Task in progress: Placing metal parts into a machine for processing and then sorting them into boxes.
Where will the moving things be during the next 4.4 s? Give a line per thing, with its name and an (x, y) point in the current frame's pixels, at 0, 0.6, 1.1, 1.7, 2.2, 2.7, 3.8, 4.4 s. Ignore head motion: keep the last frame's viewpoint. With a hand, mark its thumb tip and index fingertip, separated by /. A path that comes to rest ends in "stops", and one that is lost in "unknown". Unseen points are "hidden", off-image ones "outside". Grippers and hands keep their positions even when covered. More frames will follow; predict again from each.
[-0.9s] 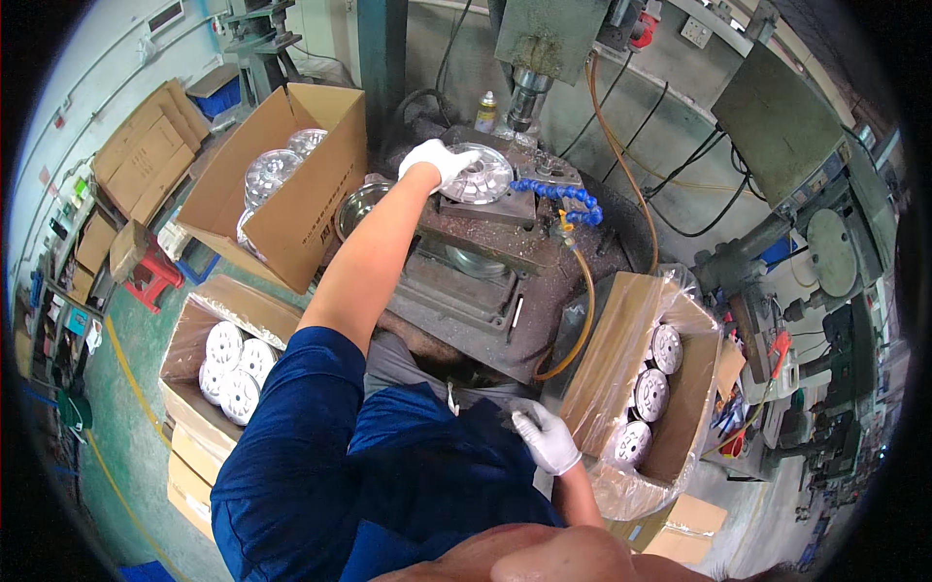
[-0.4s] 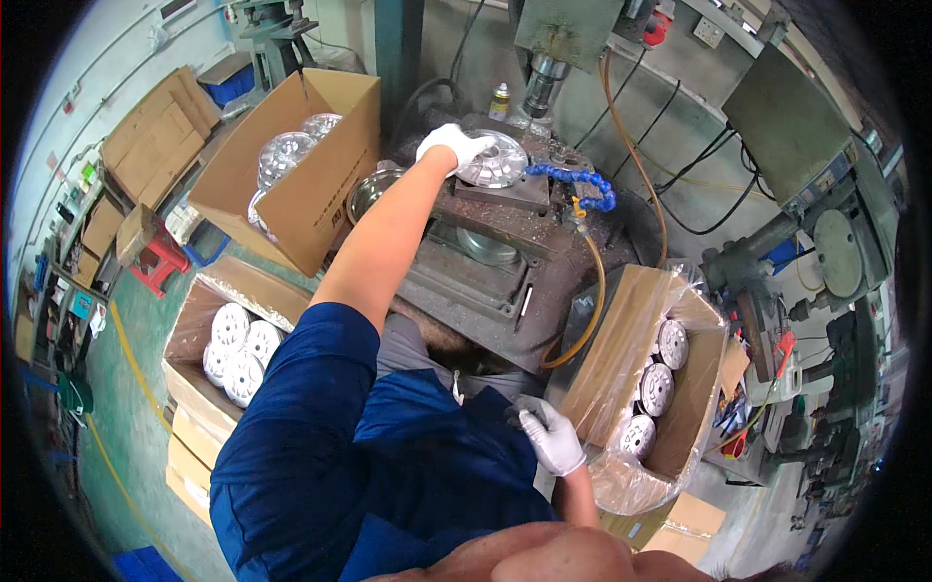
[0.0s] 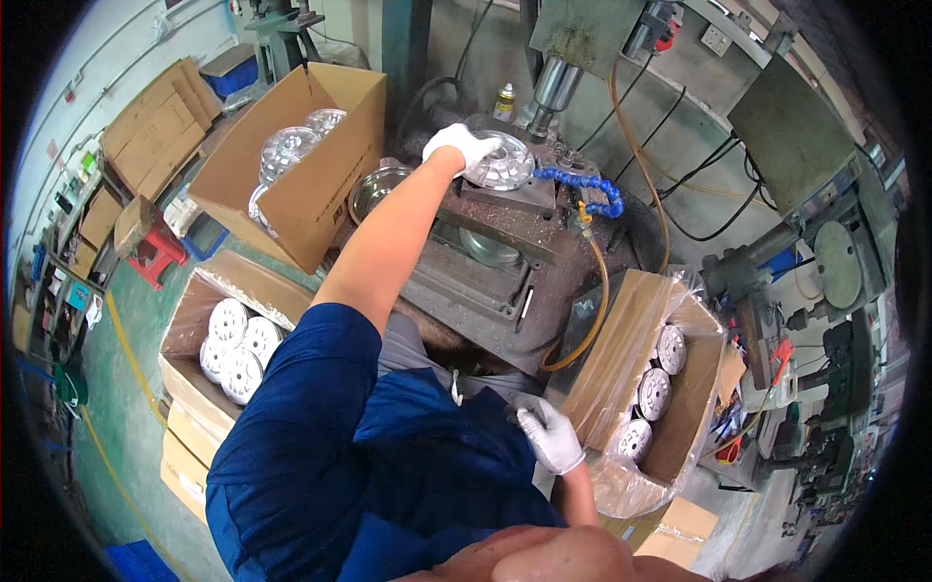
shiny perforated metal disc: (498, 160) (499, 162) (498, 161) (497, 159) (497, 158) (378, 199) (258, 321) (207, 359)
left hand: (501, 145)/(464, 140) (501, 147)/(462, 141) (500, 146)/(463, 140) (495, 131)/(464, 133) (470, 128)/(459, 132) (393, 194)/(406, 184) (256, 280)/(271, 288) (188, 339)/(199, 345)
right hand: (518, 414)/(516, 399) (514, 407)/(511, 393) (514, 408)/(511, 394) (521, 414)/(520, 399) (528, 421)/(528, 407) (527, 415)/(543, 384) (658, 338)/(659, 344) (687, 301)/(687, 294)

